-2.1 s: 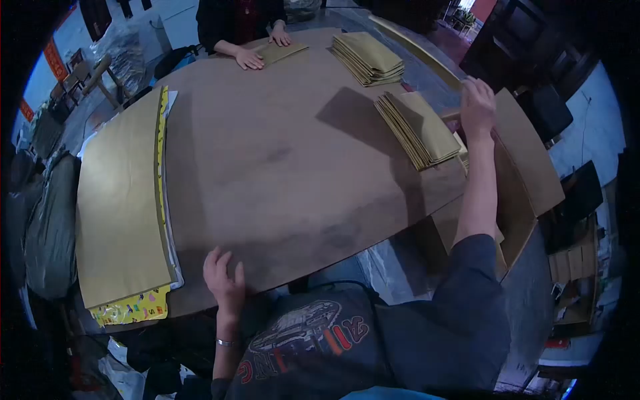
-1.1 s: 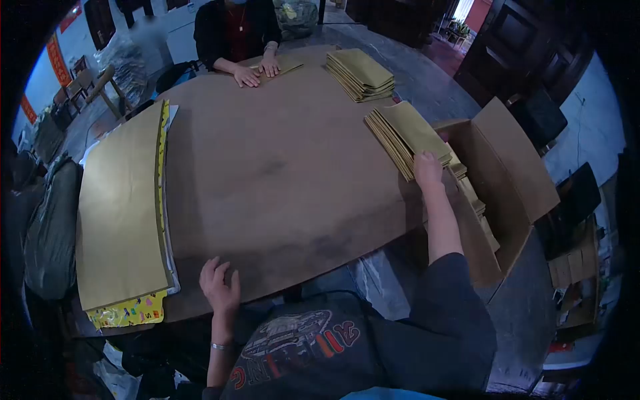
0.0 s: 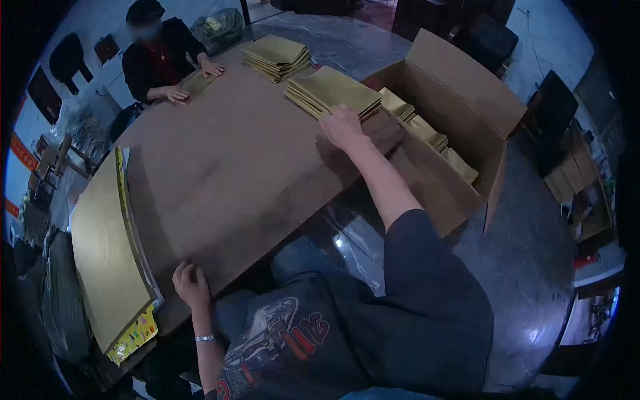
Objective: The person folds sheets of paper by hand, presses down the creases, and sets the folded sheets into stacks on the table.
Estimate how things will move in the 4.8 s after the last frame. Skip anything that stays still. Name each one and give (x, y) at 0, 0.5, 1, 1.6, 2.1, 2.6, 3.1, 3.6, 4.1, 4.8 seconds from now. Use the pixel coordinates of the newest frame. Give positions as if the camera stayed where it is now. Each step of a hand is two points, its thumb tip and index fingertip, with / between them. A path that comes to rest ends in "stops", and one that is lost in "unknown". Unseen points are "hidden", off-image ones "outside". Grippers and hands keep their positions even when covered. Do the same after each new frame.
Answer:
large gold paper sheet: (103, 255) (103, 255) (103, 255) (109, 271) (112, 274) (113, 273) (114, 275) (113, 274) (104, 268) (147, 278)
left hand: (197, 270)/(191, 267) (177, 280)/(172, 275) (143, 298)/(128, 293) (134, 293)/(129, 295) (143, 300)/(126, 296) (130, 294)/(129, 294) (144, 299)/(129, 295) (134, 294)/(126, 294) (136, 297)/(124, 292) (185, 294)/(181, 287)
right hand: (323, 123)/(326, 120) (227, 243)/(219, 229) (188, 253)/(181, 245) (148, 272)/(139, 275) (136, 275)/(122, 283) (141, 278)/(135, 280) (139, 277)/(127, 284) (134, 273)/(126, 275) (143, 280)/(128, 283) (143, 206)/(156, 210)

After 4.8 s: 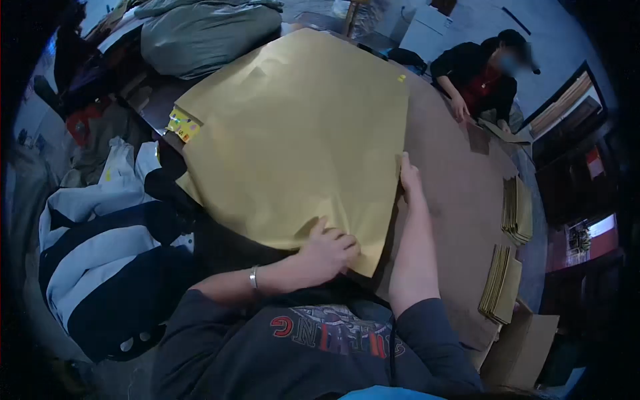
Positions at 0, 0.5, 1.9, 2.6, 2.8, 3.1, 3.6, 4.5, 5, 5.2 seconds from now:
large gold paper sheet: (300, 160) (310, 185) (442, 213) (423, 245) (419, 236) (418, 233) (411, 232) (418, 224) (427, 227) (427, 233)
left hand: (344, 255)/(350, 247) (247, 114)/(232, 107) (225, 25)/(252, 14) (391, 148)/(383, 154) (395, 145)/(382, 148) (388, 166)/(380, 156) (386, 168)/(377, 151) (387, 158)/(372, 157) stops
right hand: (397, 156)/(392, 170) (394, 173)/(392, 180) (591, 291)/(579, 256) (513, 234)/(507, 245) (495, 234)/(489, 247) (495, 234)/(490, 247) (478, 262)/(477, 266) (480, 258)/(479, 267) (479, 261)/(474, 267) (472, 264)/(470, 270)

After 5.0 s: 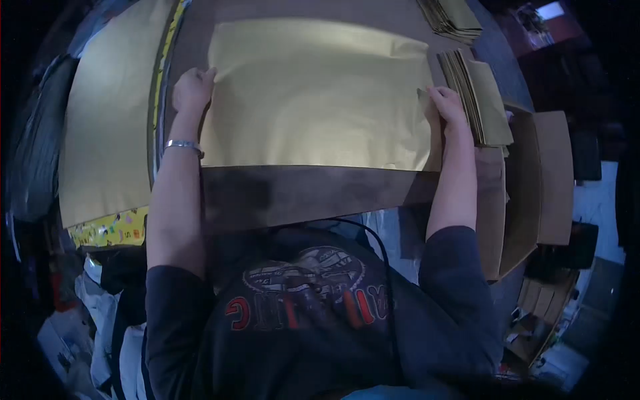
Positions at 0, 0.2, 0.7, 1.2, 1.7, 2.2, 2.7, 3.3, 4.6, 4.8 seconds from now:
large gold paper sheet: (318, 95) (324, 101) (322, 100) (323, 99) (324, 101) (315, 95) (315, 96) (310, 97) (348, 99) (341, 92)
left hand: (214, 71)/(203, 79) (214, 71)/(202, 81) (212, 72)/(200, 82) (213, 72)/(201, 80) (215, 71)/(202, 79) (204, 92)/(200, 86) (205, 94)/(203, 88) (204, 91)/(202, 80) (291, 132)/(293, 105) (291, 132)/(295, 103)
right hand: (427, 87)/(427, 95) (421, 95)/(425, 101) (424, 95)/(431, 101) (424, 95)/(432, 102) (425, 99)/(435, 93) (426, 97)/(434, 90) (427, 99)/(434, 93) (427, 96)/(431, 88) (317, 102)/(325, 81) (287, 73)/(296, 53)

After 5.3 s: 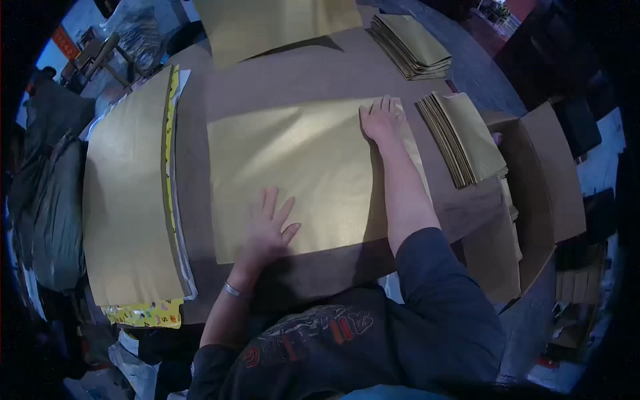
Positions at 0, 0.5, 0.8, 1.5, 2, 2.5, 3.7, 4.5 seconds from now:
large gold paper sheet: (312, 175) (305, 172) (303, 170) (296, 171) (291, 171) (288, 176) (280, 330) (316, 263)
left hand: (296, 227)/(290, 200) (290, 230)/(287, 200) (288, 224)/(285, 198) (296, 227)/(286, 201) (295, 228)/(288, 200) (287, 225)/(277, 205) (135, 297)/(118, 286) (262, 310)/(264, 304)
right hand: (358, 108)/(376, 96) (212, 145)/(219, 123) (210, 148)/(213, 127) (380, 106)/(394, 94) (285, 107)/(295, 98) (249, 114)/(253, 107) (559, 206)/(574, 180) (406, 262)/(392, 238)

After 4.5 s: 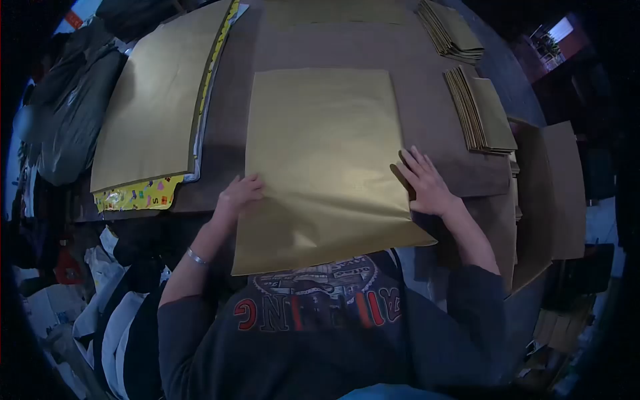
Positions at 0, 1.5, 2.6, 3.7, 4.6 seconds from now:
large gold paper sheet: (325, 165) (314, 118) (313, 117) (307, 118) (306, 121)
left hand: (258, 204)/(261, 197) (245, 149)/(233, 129) (300, 100)/(294, 77) (331, 112)/(326, 92) (355, 136)/(344, 110)
right hand: (409, 196)/(401, 163) (395, 137)/(399, 145) (394, 136)/(399, 146) (335, 102)/(342, 82) (348, 98)/(362, 73)

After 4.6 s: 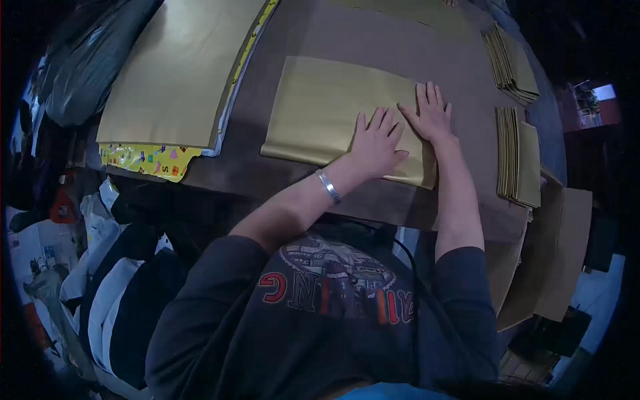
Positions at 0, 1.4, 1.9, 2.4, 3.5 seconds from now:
large gold paper sheet: (350, 118) (364, 121) (360, 121) (364, 124) (356, 181)
left hand: (399, 152)/(395, 121) (312, 151)/(307, 120) (306, 170)/(321, 155) (290, 171)/(307, 149) (290, 195)/(303, 185)
right hand: (400, 107)/(421, 84) (419, 162)/(432, 141) (421, 163)/(437, 143) (359, 178)/(353, 151) (409, 209)/(407, 193)

